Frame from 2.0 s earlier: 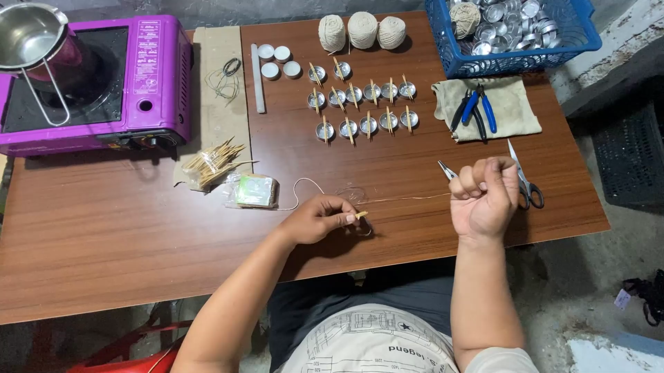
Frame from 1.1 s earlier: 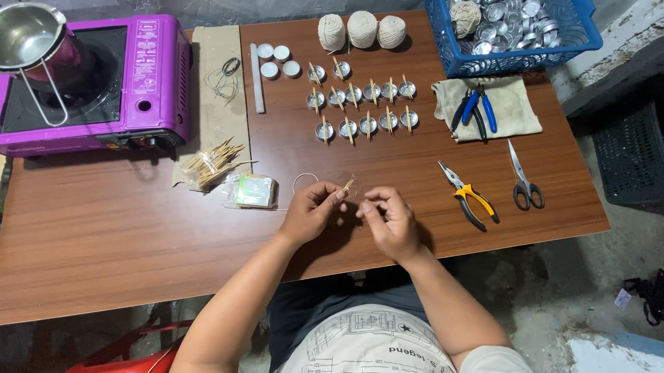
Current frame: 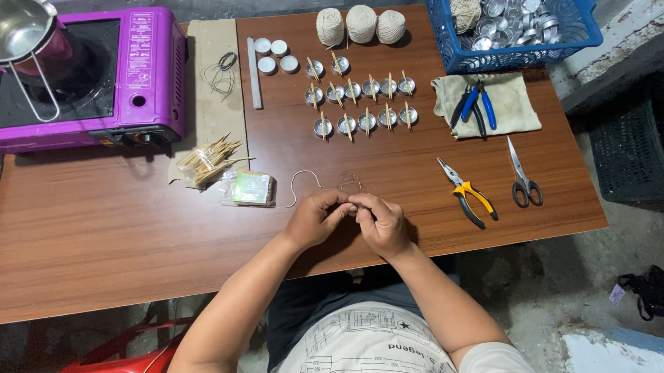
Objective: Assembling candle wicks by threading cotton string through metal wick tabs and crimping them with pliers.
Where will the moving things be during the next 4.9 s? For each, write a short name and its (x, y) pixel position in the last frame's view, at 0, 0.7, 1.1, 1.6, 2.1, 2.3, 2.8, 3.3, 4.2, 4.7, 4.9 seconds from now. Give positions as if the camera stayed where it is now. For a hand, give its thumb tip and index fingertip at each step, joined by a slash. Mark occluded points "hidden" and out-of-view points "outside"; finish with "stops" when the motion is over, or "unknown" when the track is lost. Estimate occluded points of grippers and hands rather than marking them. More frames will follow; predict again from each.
left hand: (354, 206)/(354, 206) (350, 207)/(357, 204) (353, 204)/(359, 196) (353, 210)/(353, 202) (351, 204)/(357, 198) (351, 203)/(357, 196) (350, 202)/(356, 192) (353, 203)/(357, 195) (355, 205)/(357, 203) stops
right hand: (360, 202)/(349, 200) (363, 201)/(364, 197) (363, 201)/(365, 197) (363, 202)/(355, 197) (363, 204)/(365, 186) (365, 202)/(359, 182) (360, 204)/(349, 196) (358, 202)/(354, 202) (359, 202)/(356, 202) stops

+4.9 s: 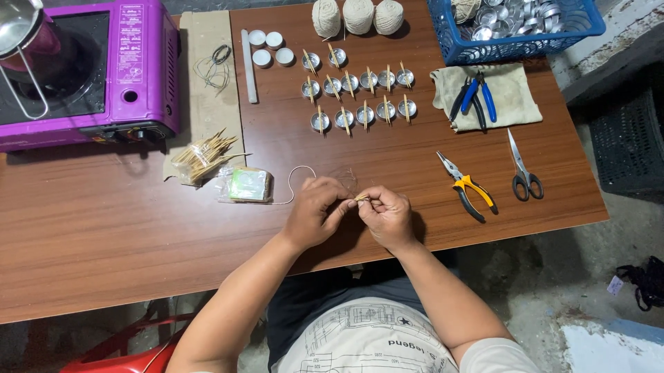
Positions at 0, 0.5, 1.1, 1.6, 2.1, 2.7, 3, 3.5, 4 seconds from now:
small wooden stick holder with wick: (357, 199) (350, 193) (346, 188) stops
black-handled scissors: (521, 169) (521, 169) (521, 169) (527, 172) (519, 184) (376, 244) (370, 243) (364, 237) (365, 237)
left hand: (353, 202)/(352, 201) (349, 196)/(349, 199) (342, 192)/(343, 199) stops
right hand: (360, 202)/(357, 202) (358, 199)/(354, 192) (499, 164)/(500, 146) (526, 188)/(534, 167) (482, 203)/(482, 188) (372, 265)/(361, 264) (365, 264)/(356, 263) (354, 254)/(352, 258) (352, 255)/(353, 257)

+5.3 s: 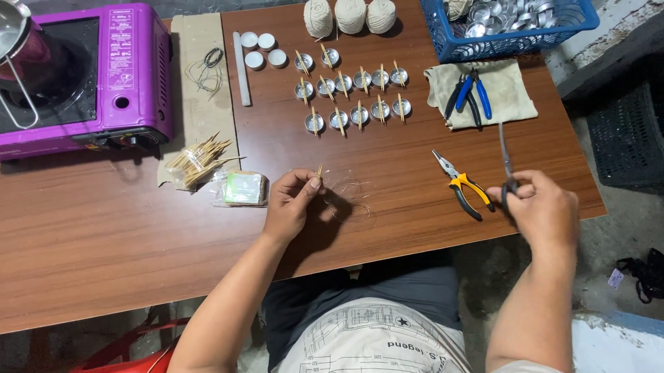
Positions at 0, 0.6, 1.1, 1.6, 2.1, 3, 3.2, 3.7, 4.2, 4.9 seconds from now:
small wooden stick holder with wick: (319, 175) (323, 180) (323, 178) (315, 169) (319, 170) (321, 174) (324, 178) (335, 188) (345, 221) (354, 235)
thin metal wire: (350, 197) (350, 197) (350, 197) (337, 202) (521, 132) (523, 142) stops
yellow-handled needle-nose pliers: (459, 181) (459, 181) (459, 181) (459, 181) (459, 181) (459, 181) (459, 179) (452, 185) (392, 251) (394, 253)
left hand: (317, 182)/(320, 183) (320, 185)/(322, 187) (321, 182)/(322, 182) (316, 173)/(317, 176) (318, 178)/(321, 180) (320, 182)/(321, 183) (324, 183)/(324, 184) (335, 191)/(335, 191) (347, 222)/(343, 228) (354, 234)/(352, 241)
right hand: (491, 192)/(513, 180) (497, 197)/(521, 197) (406, 220)/(425, 154) (334, 216)/(338, 209) (509, 124)/(520, 128) (487, 188)/(491, 178) (447, 205)/(459, 182) (448, 194)/(459, 192) (414, 249)/(405, 255) (411, 248)/(400, 255)

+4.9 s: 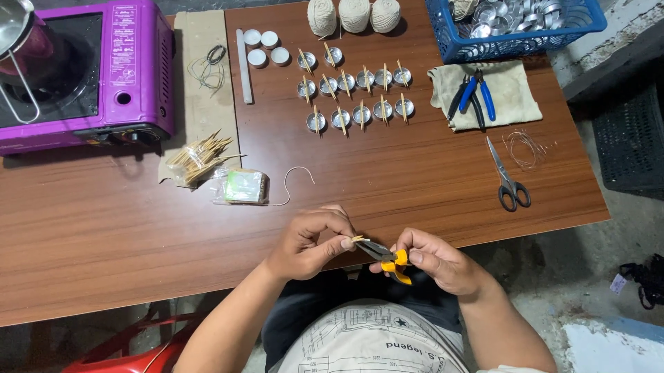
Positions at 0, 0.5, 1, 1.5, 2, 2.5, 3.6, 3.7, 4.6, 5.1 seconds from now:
small wooden stick holder with wick: (354, 239) (352, 240) (355, 241) (355, 239) (357, 247) (356, 263) (346, 233) (348, 230) (357, 231) (347, 257)
yellow-handled needle-nose pliers: (393, 261) (391, 263) (395, 261) (399, 257) (387, 269) (384, 279) (390, 255) (389, 254) (392, 257) (385, 272)
left hand: (355, 239)/(352, 245) (353, 243)/(352, 248) (352, 245)/(353, 246) (354, 241)/(355, 243) (359, 243)/(362, 244) (342, 258)/(352, 250) (346, 246)/(347, 241) (344, 246)/(346, 240) (358, 247)/(353, 238) (353, 253)/(363, 254)
right hand: (412, 253)/(400, 260) (411, 254)/(400, 260) (409, 256)/(400, 263) (405, 250)/(403, 258) (393, 251)/(362, 253) (390, 258)/(376, 273) (396, 245)/(390, 258) (393, 244)/(389, 258) (400, 249)/(391, 259) (394, 266)/(388, 272)

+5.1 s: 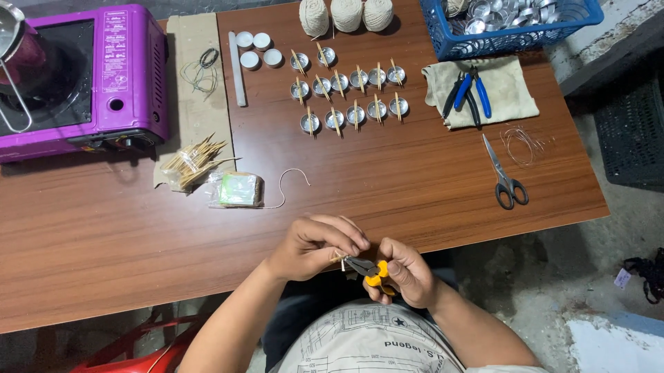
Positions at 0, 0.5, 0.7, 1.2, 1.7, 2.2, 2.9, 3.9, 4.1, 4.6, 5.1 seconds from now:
small wooden stick holder with wick: (340, 257) (348, 254) (348, 252) (350, 241) (352, 231) (346, 242) (351, 242) (354, 227) (351, 232) (328, 219) (331, 220)
yellow-handled needle-nose pliers: (376, 273) (376, 275) (374, 273) (374, 265) (381, 256) (377, 264) (373, 269) (379, 254) (378, 256) (396, 223) (418, 182)
left hand: (346, 253)/(356, 254) (355, 250)/(362, 250) (342, 248)/(357, 248) (351, 252)/(350, 250) (344, 255)/(341, 247) (357, 242)/(361, 237) (358, 256)/(369, 223) (358, 249)/(353, 240) (356, 248)/(356, 236) (331, 229)/(332, 221) (339, 231)/(337, 221)
right hand: (389, 265)/(384, 271) (388, 264)/(370, 270) (386, 263)/(368, 261) (386, 252)/(381, 262) (395, 245)/(385, 252) (392, 253)/(382, 262) (383, 256)/(371, 264) (393, 246)/(386, 255) (391, 246)/(383, 257) (403, 228)/(403, 227) (409, 191)/(424, 188)

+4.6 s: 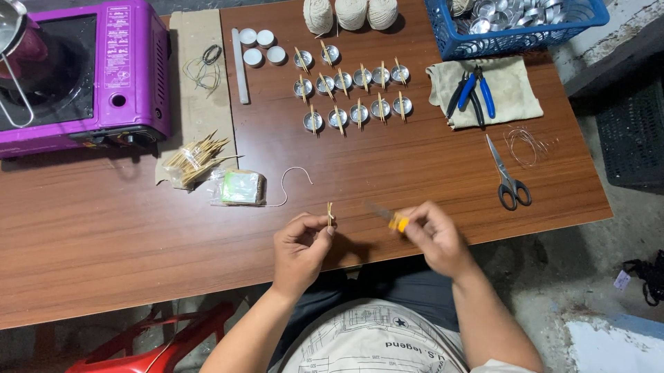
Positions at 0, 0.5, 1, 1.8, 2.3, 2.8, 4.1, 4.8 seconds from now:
small wooden stick holder with wick: (330, 218) (333, 218) (352, 234) (357, 234) (356, 227) (360, 218) (337, 199) (330, 191)
yellow-handled needle-nose pliers: (398, 222) (420, 181) stops
left hand: (333, 227)/(334, 219) (341, 229)/(339, 219) (346, 237)/(348, 232) (350, 244)/(354, 239) (361, 243)/(353, 228) (357, 242)/(346, 226) (341, 208)/(346, 205) (333, 201)/(337, 202)
right hand: (405, 227)/(405, 226) (412, 190)/(426, 187) (355, 243)/(349, 224) (354, 237)/(357, 238) (348, 234)/(343, 229) (355, 225)/(350, 229) (349, 224)/(355, 212) (463, 62)/(457, 64)

